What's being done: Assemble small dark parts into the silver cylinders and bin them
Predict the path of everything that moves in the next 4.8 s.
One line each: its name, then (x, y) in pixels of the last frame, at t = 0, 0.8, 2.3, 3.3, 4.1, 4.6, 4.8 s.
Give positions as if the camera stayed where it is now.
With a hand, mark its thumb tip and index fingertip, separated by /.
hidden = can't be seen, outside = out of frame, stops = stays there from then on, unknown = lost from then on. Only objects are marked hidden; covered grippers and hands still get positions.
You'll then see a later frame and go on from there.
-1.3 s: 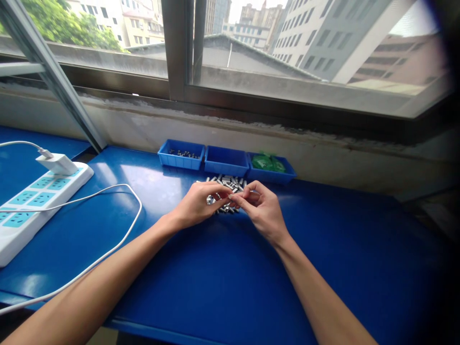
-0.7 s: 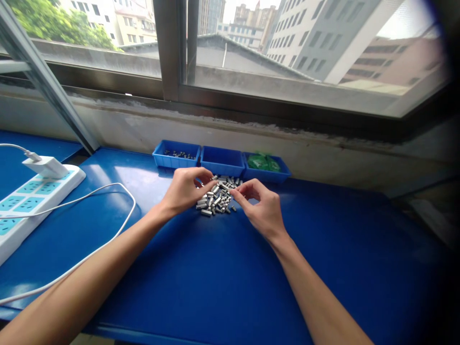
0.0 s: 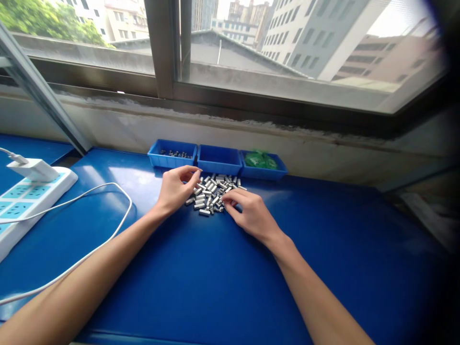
left hand: (203, 172)/(203, 172) (211, 187)/(212, 185) (223, 193)/(228, 185) (187, 156)/(181, 143) (215, 187)/(222, 185) (226, 196)/(228, 193) (225, 195)/(226, 192)
right hand: (228, 202)/(221, 204) (228, 200)/(222, 199) (228, 191)/(233, 185) (233, 206)/(228, 199) (226, 200)/(227, 198) (227, 190)/(231, 184) (226, 190)/(232, 185)

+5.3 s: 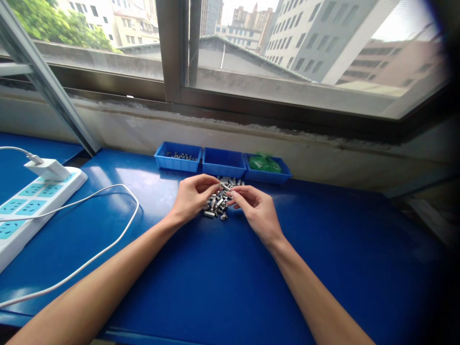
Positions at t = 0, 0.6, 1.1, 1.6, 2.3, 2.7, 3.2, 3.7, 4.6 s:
small metal part: hidden hidden hidden (226, 206) (235, 191) (230, 195) (197, 163) hidden hidden
left hand: (223, 186)/(221, 183) (191, 163)/(186, 146) (217, 192)/(227, 190) (214, 191)/(223, 191) (227, 196)/(233, 190) (230, 198)/(230, 196) (196, 161)/(193, 159) (201, 169)/(204, 163) (230, 196)/(233, 187)
right hand: (231, 193)/(230, 191) (230, 211)/(224, 206) (226, 208)/(221, 203) (229, 208)/(226, 207) (239, 191)/(241, 190) (233, 191)/(232, 193) (232, 199)/(231, 200) (231, 205)/(227, 198) (236, 195)/(240, 185)

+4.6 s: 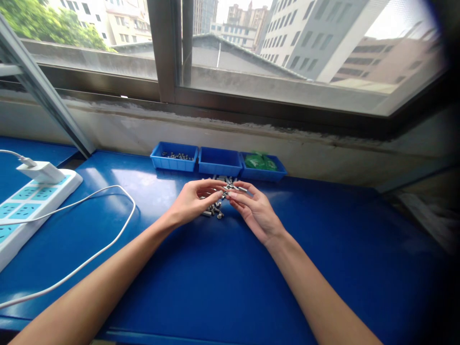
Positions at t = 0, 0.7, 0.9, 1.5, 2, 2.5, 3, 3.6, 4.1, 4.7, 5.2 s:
small metal part: (226, 193) (226, 194) (222, 191) (176, 153) hidden hidden hidden hidden hidden hidden hidden
small metal part: hidden hidden hidden hidden (218, 209) (222, 203) (226, 193) (200, 170) hidden hidden hidden
small metal part: hidden hidden hidden hidden hidden hidden hidden hidden (220, 208) (225, 198) (228, 193)
left hand: (225, 194)/(228, 186) (227, 198)/(228, 193) (224, 192)/(223, 188) (176, 154)/(173, 149) (197, 170)/(200, 167) (212, 183)/(215, 181) (227, 198)/(229, 188) (205, 171)/(201, 168) (186, 160)/(179, 149) (216, 185)/(218, 181) (223, 196)/(228, 183)
right hand: (231, 193)/(235, 184) (227, 192)/(230, 192) (227, 190)/(227, 193) (225, 200)/(223, 203) (222, 210)/(218, 210) (222, 204)/(222, 203) (232, 192)/(234, 190) (226, 198)/(227, 197) (226, 207)/(220, 206) (224, 201)/(227, 196) (232, 193)/(247, 192)

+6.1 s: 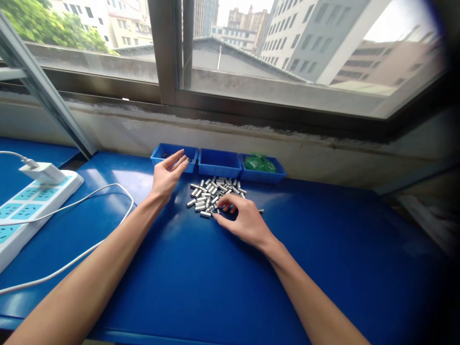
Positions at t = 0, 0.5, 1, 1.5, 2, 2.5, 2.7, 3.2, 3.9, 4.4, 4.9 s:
small metal part: hidden (219, 205) (227, 193) (222, 197) (220, 191) (185, 158) hidden hidden hidden hidden hidden
small metal part: hidden hidden hidden hidden hidden (222, 213) (222, 213) (221, 210) (225, 198) (227, 198) (220, 198)
left hand: (191, 161)/(185, 150) (204, 179)/(209, 177) (219, 195)/(224, 191) (223, 201)/(225, 199) (220, 193)/(223, 185) (185, 162)/(184, 151) (185, 164)/(183, 149) (211, 182)/(214, 181) (213, 186)/(217, 183) (228, 204)/(232, 194) (224, 199)/(221, 196)
right hand: (218, 214)/(218, 209) (221, 208)/(220, 208) (232, 194)/(239, 187) (225, 197)/(236, 191) (224, 197)/(228, 194) (227, 204)/(224, 204) (226, 205)/(223, 204) (227, 214)/(221, 209) (225, 200)/(227, 195) (229, 195)/(234, 195) (224, 197)/(230, 192)

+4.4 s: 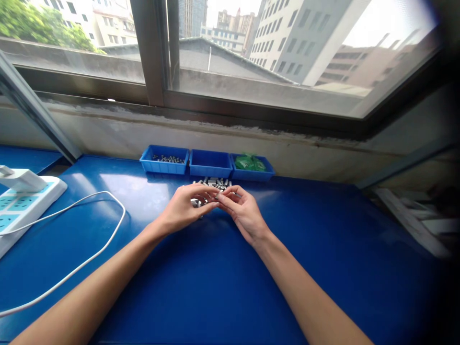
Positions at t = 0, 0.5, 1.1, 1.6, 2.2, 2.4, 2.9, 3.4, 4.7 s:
small metal part: (218, 198) (211, 198) (172, 161) hidden hidden hidden hidden hidden hidden
small metal part: hidden hidden hidden hidden hidden hidden (209, 207) (215, 201) (178, 161)
left hand: (219, 204)/(223, 194) (214, 200)/(212, 196) (177, 164)/(168, 152) (190, 172)/(191, 166) (193, 176)/(197, 174) (192, 176)/(196, 174) (194, 178)/(198, 177) (196, 180)/(201, 178) (181, 164)/(178, 160)
right hand: (219, 195)/(225, 195) (215, 198)/(221, 192) (213, 206)/(212, 202) (215, 208)/(210, 206) (214, 205)/(210, 205) (216, 205)/(211, 203) (212, 209)/(210, 205) (215, 204)/(214, 200) (206, 212)/(200, 205)

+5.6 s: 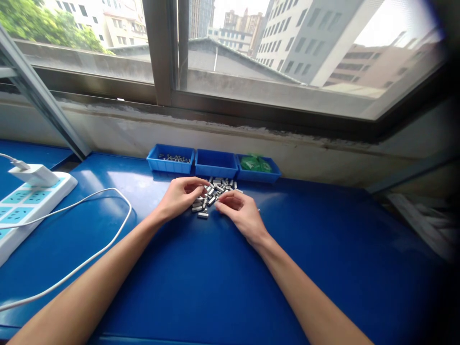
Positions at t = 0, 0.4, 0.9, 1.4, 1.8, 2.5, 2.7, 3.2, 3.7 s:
small metal part: (216, 202) (223, 193) (218, 196) (176, 158) hidden hidden hidden hidden hidden
small metal part: hidden hidden hidden hidden (211, 208) (227, 191) (225, 191) (208, 179) hidden
left hand: (206, 188)/(211, 186) (211, 190)/(215, 187) (220, 197)/(220, 195) (179, 158)/(175, 153) (199, 176)/(202, 173) (209, 189)/(215, 186) (215, 193)/(219, 189) (212, 182)/(209, 178) (180, 157)/(175, 147)
right hand: (216, 204)/(219, 201) (227, 193)/(228, 191) (222, 196)/(220, 194) (213, 211)/(203, 210) (214, 211)/(208, 211) (229, 191)/(229, 188) (228, 191)/(228, 189) (220, 195)/(217, 192) (210, 210)/(206, 208)

